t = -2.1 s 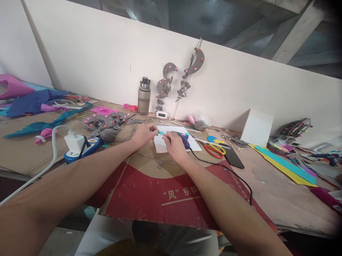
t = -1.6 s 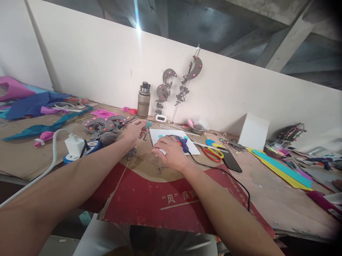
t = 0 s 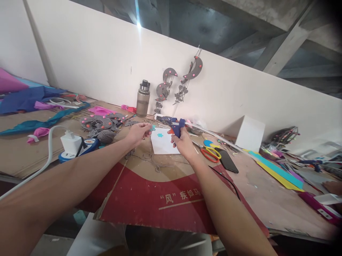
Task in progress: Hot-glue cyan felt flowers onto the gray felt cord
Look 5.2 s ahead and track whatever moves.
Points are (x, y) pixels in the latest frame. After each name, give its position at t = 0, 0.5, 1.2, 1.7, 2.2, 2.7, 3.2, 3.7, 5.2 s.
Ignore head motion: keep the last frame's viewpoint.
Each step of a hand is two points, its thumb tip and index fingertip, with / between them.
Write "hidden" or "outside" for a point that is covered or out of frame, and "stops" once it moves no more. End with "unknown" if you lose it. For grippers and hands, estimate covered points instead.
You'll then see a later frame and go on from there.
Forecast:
blue hot glue gun: (174, 124) (171, 127) (169, 128) (169, 128) (169, 128) (168, 128) (168, 129) (168, 129) (179, 134)
right hand: (174, 136)/(173, 128) (171, 136)/(171, 127) (168, 138)/(169, 129) (169, 137)/(169, 129) (168, 138)/(169, 129) (168, 137)/(169, 130) (168, 138)/(169, 130) (168, 138)/(169, 130) (179, 140)/(180, 139)

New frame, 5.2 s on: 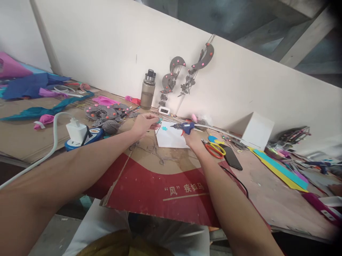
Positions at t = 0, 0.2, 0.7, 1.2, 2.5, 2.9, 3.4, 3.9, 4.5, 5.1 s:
blue hot glue gun: (185, 127) (184, 130) (184, 133) (195, 140) stops
cyan felt flower: (160, 122) (162, 122) (165, 126) (168, 127) (170, 128) (171, 128) (169, 129) (168, 130) stops
left hand: (160, 119)/(158, 120) (161, 121)/(160, 120) (163, 124)/(163, 124) (165, 125)/(167, 126) (170, 128)/(169, 128) (170, 128)/(171, 129) stops
right hand: (184, 133)/(185, 133) (185, 137)/(187, 137) (185, 137)/(190, 137) (166, 129)/(173, 127) (174, 126)/(173, 129) (176, 126)/(174, 131) (174, 126)/(172, 133) stops

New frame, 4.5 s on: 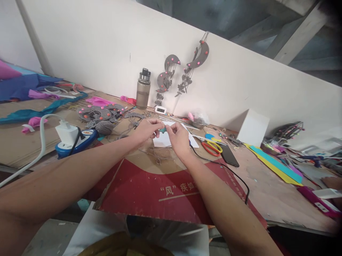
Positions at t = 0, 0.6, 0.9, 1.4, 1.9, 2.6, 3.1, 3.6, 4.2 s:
cyan felt flower: (164, 129) (164, 132) (163, 132) (162, 132) (164, 131) (163, 132) (159, 127) (158, 128) (153, 125)
left hand: (164, 127)/(163, 129) (166, 127)/(165, 131) (166, 128)/(163, 132) (163, 128)/(162, 132) (166, 127)/(164, 131) (166, 129)/(163, 131) (158, 125)/(156, 126) (157, 126)/(156, 128) (154, 122)/(152, 124)
right hand: (168, 126)/(169, 130) (169, 127)/(167, 130) (167, 127)/(166, 131) (167, 128)/(165, 132) (169, 128)/(168, 131) (168, 129)/(167, 132) (165, 131)/(163, 131) (160, 134)/(158, 134) (164, 130)/(161, 133)

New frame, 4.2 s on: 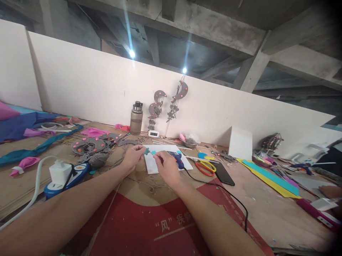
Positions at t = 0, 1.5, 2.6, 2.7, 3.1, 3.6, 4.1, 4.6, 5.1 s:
blue hot glue gun: (177, 159) (177, 159) (173, 156) (173, 156) (172, 158) (174, 146) (173, 138) (162, 147) (160, 148)
cyan felt flower: (147, 151) (141, 142) (160, 164) (161, 167) (159, 166) (152, 156) (148, 149) (145, 145) (146, 145)
left hand: (148, 149)/(146, 151) (141, 140)/(137, 143) (162, 160)/(160, 162) (163, 163)/(162, 165) (160, 163)/(159, 165) (154, 152)/(152, 155) (149, 147)/(148, 149) (144, 143)/(144, 145) (145, 143)/(144, 144)
right hand: (157, 157)/(154, 160) (150, 169)/(151, 178) (176, 161)/(181, 159) (176, 161)/(180, 160) (174, 162)/(179, 162) (177, 153)/(180, 149) (172, 146)/(174, 145) (163, 154)/(162, 149) (161, 155)/(161, 151)

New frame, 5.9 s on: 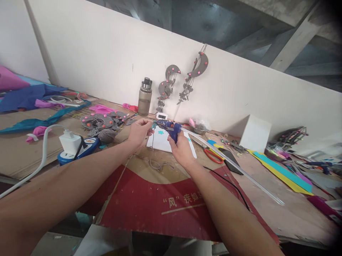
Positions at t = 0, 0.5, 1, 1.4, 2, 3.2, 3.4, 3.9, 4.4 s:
blue hot glue gun: (172, 128) (172, 128) (173, 129) (173, 128) (173, 129) (178, 136) (178, 138) (185, 142) hidden
cyan felt flower: (154, 126) (154, 126) (155, 125) (155, 125) (154, 126) (161, 130) (162, 131) (166, 134) (165, 135)
gray felt cord: (153, 162) (154, 163) (154, 162) (154, 162) (154, 163) (154, 163) (155, 163) (158, 164) (163, 165)
left hand: (154, 123)/(152, 124) (154, 123)/(152, 124) (154, 123)/(153, 125) (154, 123)/(153, 125) (154, 123)/(153, 124) (160, 127)/(159, 129) (163, 129)/(161, 130) (164, 133)/(164, 133) (164, 132)/(165, 134)
right hand: (170, 137)/(172, 128) (170, 137)/(172, 129) (171, 137)/(173, 130) (171, 136)/(173, 130) (170, 137)/(173, 129) (179, 142)/(183, 144) (178, 143)/(183, 146) (164, 138)/(171, 136) (171, 135)/(170, 136)

